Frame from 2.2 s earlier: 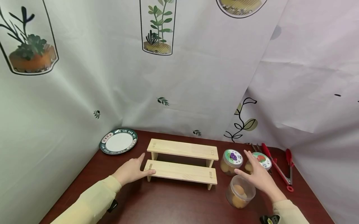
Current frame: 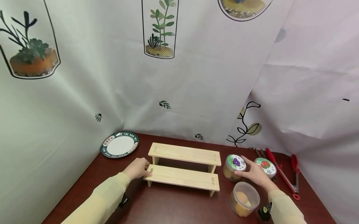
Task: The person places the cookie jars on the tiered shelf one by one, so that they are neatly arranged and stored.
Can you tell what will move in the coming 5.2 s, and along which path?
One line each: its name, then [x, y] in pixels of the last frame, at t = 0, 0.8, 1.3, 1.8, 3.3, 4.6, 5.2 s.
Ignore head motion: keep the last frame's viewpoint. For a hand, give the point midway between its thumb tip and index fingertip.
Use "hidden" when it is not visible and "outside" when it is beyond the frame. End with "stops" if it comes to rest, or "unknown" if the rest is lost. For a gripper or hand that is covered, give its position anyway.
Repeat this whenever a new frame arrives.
clear cookie jar with purple grape label lid: [234, 167] [236, 168] [239, 166] [241, 165] [233, 156] [216, 152] [204, 149]
right hand: [238, 165] [239, 166] [243, 165] [245, 163] [239, 152] [220, 148] [206, 144]

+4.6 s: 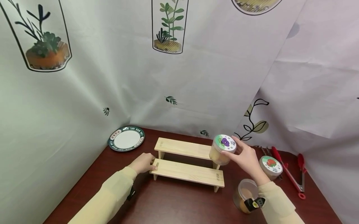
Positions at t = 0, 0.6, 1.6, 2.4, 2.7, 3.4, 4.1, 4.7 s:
clear cookie jar with purple grape label lid: [223, 149] [210, 145] [187, 140] [180, 138] stops
right hand: [226, 145] [213, 141] [188, 135] [180, 133] [180, 133] [185, 134] [193, 135] [206, 138]

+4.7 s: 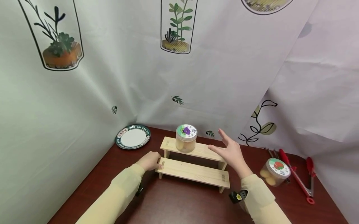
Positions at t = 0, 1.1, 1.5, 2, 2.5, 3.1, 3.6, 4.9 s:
right hand: [212, 138] [228, 145] [234, 147] [242, 150] [250, 154] [263, 160] [273, 166] [285, 172]

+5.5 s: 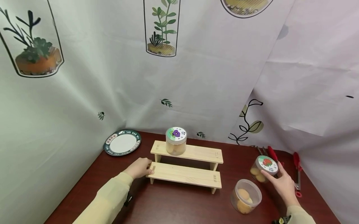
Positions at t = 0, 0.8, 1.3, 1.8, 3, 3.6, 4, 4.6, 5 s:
clear cookie jar with red fruit label lid: [264, 169] [263, 168] [261, 167] [261, 164] [247, 155] [237, 153] [230, 151] [221, 148] [215, 147]
right hand: [272, 168] [270, 168] [269, 166] [269, 162] [255, 151] [243, 148] [237, 148] [226, 144] [219, 143]

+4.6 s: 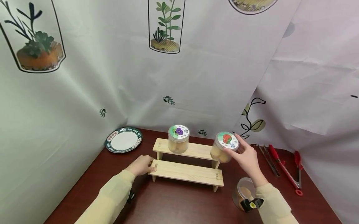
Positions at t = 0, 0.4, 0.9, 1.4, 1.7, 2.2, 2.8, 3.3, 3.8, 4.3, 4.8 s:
clear cookie jar with red fruit label lid: [224, 147] [219, 146] [212, 144] stops
right hand: [229, 142] [222, 142] [214, 139] [212, 138] [213, 138] [215, 140] [223, 146] [231, 152] [242, 161] [246, 169] [250, 175]

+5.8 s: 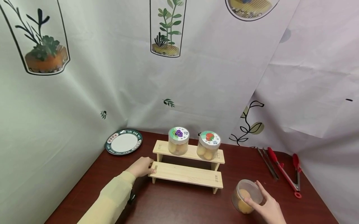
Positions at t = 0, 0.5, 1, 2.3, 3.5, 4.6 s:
clear unlabeled cookie jar: [247, 197] [247, 196] [247, 194] [232, 176] [211, 175] [191, 172]
right hand: [252, 191] [250, 192] [250, 189] [235, 173] [212, 171] [191, 167]

